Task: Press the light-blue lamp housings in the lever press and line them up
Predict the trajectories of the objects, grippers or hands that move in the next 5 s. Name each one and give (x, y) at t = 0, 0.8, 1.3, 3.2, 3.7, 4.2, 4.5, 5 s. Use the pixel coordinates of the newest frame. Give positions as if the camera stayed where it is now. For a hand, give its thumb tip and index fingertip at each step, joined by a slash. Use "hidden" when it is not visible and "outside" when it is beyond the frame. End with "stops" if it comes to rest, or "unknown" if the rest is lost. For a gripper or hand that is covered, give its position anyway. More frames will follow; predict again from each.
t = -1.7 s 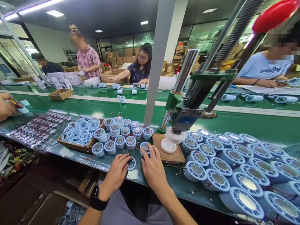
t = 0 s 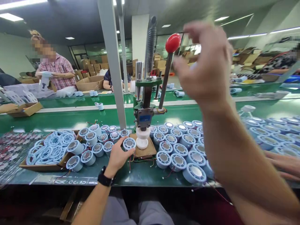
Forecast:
light-blue lamp housing: (129, 146) (142, 142) (142, 143) hidden hidden hidden hidden hidden
light-blue slotted ring: (129, 143) (142, 139) (142, 140) hidden hidden hidden hidden hidden
light-blue lamp housing: (109, 148) (109, 148) (109, 148) (109, 148) (108, 148) (138, 173) (142, 170) (134, 171)
light-blue slotted ring: hidden hidden hidden (119, 166) (103, 172) (115, 168) (116, 165) (115, 161)
left hand: (133, 150)/(129, 139) (146, 147)/(141, 131) (142, 152)/(134, 132) (119, 170)/(120, 160) (106, 175)/(104, 165) (116, 172)/(115, 158) (115, 171)/(114, 152) (118, 165)/(112, 150)

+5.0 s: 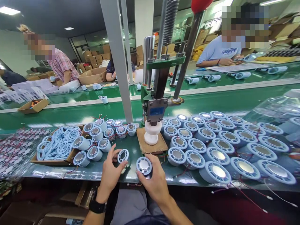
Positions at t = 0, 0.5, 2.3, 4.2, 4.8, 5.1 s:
press lever with red knob: (201, 4) (201, 4) outside outside stops
light-blue lamp housing: (144, 167) (141, 168) (151, 137) hidden hidden hidden
light-blue slotted ring: (123, 156) (140, 164) (152, 133) hidden hidden hidden
light-blue lamp housing: (96, 134) (96, 134) (93, 133) (128, 152) (144, 168) (144, 166)
light-blue slotted ring: hidden hidden hidden (116, 165) (119, 161) (119, 158)
left hand: (126, 161)/(119, 145) (140, 169)/(135, 149) (99, 132)/(92, 123) (111, 172)/(119, 166) (115, 160)/(116, 151) (121, 163)/(121, 150)
right hand: (141, 168)/(145, 156) (142, 170)/(142, 152) outside (140, 160)/(135, 148) (143, 172)/(138, 162) (140, 171)/(141, 156)

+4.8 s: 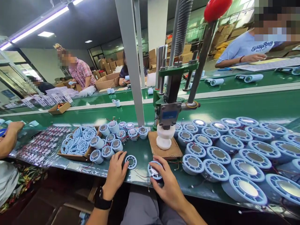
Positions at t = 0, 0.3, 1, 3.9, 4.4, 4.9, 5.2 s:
light-blue lamp housing: (155, 171) (155, 169) (154, 169) (167, 135) outside hidden hidden
light-blue slotted ring: (130, 162) (131, 159) (153, 166) (166, 131) outside hidden hidden
light-blue lamp housing: (117, 146) (117, 146) (117, 146) (117, 146) (117, 146) (117, 146) (142, 153)
left hand: (126, 160)/(127, 152) (132, 164)/(132, 152) (155, 173)/(153, 157) unknown
right hand: (154, 175)/(149, 165) (151, 174)/(152, 158) (155, 174)/(155, 153) (162, 139)/(176, 125) outside (202, 179)/(201, 168) (142, 160)/(137, 151)

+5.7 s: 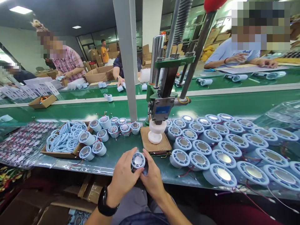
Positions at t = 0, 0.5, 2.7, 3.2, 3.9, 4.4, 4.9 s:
press lever with red knob: (215, 4) (215, 4) outside outside stops
light-blue lamp housing: (139, 163) (139, 165) (155, 135) (157, 135) (211, 178) outside hidden
light-blue slotted ring: (138, 160) (138, 161) (155, 131) (158, 132) (214, 179) outside hidden
light-blue lamp housing: (99, 148) (99, 148) (108, 156) (132, 143) (136, 143) stops
left hand: (138, 167)/(138, 149) (138, 168)/(138, 154) (111, 155)/(111, 147) (127, 155)/(137, 154) unknown
right hand: (142, 166)/(142, 149) (138, 167)/(143, 149) outside (150, 137)/(167, 123) (207, 180)/(219, 168) outside unknown

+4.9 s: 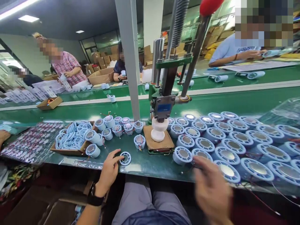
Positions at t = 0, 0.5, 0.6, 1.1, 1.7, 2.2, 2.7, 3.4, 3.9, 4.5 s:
press lever with red knob: (211, 6) (211, 6) (211, 6) (211, 6) (211, 6) (211, 6) (211, 6) (246, 173) (212, 14) (206, 14)
light-blue lamp housing: (139, 142) (133, 143) (132, 145) (143, 164) (143, 162) (142, 162) (142, 135) (158, 133) (156, 136) (159, 132)
light-blue slotted ring: (125, 158) (125, 158) (125, 160) (124, 156) (142, 159) (142, 159) (142, 132) (158, 130) (156, 132) (158, 129)
left hand: (116, 161)/(125, 158) (123, 165)/(128, 155) (124, 164)/(126, 153) (125, 158)/(122, 148) (140, 167)/(142, 146) (142, 168)/(141, 148) (148, 140)/(145, 129) (162, 140)/(156, 122) (103, 158)/(98, 146) (94, 136)/(89, 130)

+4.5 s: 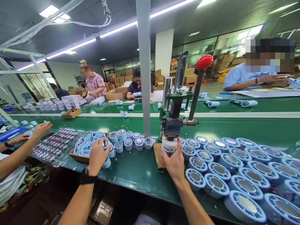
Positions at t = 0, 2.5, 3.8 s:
light-blue lamp housing: (107, 146) (141, 158) (153, 179)
light-blue slotted ring: hidden (131, 168) (153, 174)
left hand: (110, 146)/(106, 140) (132, 173)/(131, 162) (154, 182)/(152, 160)

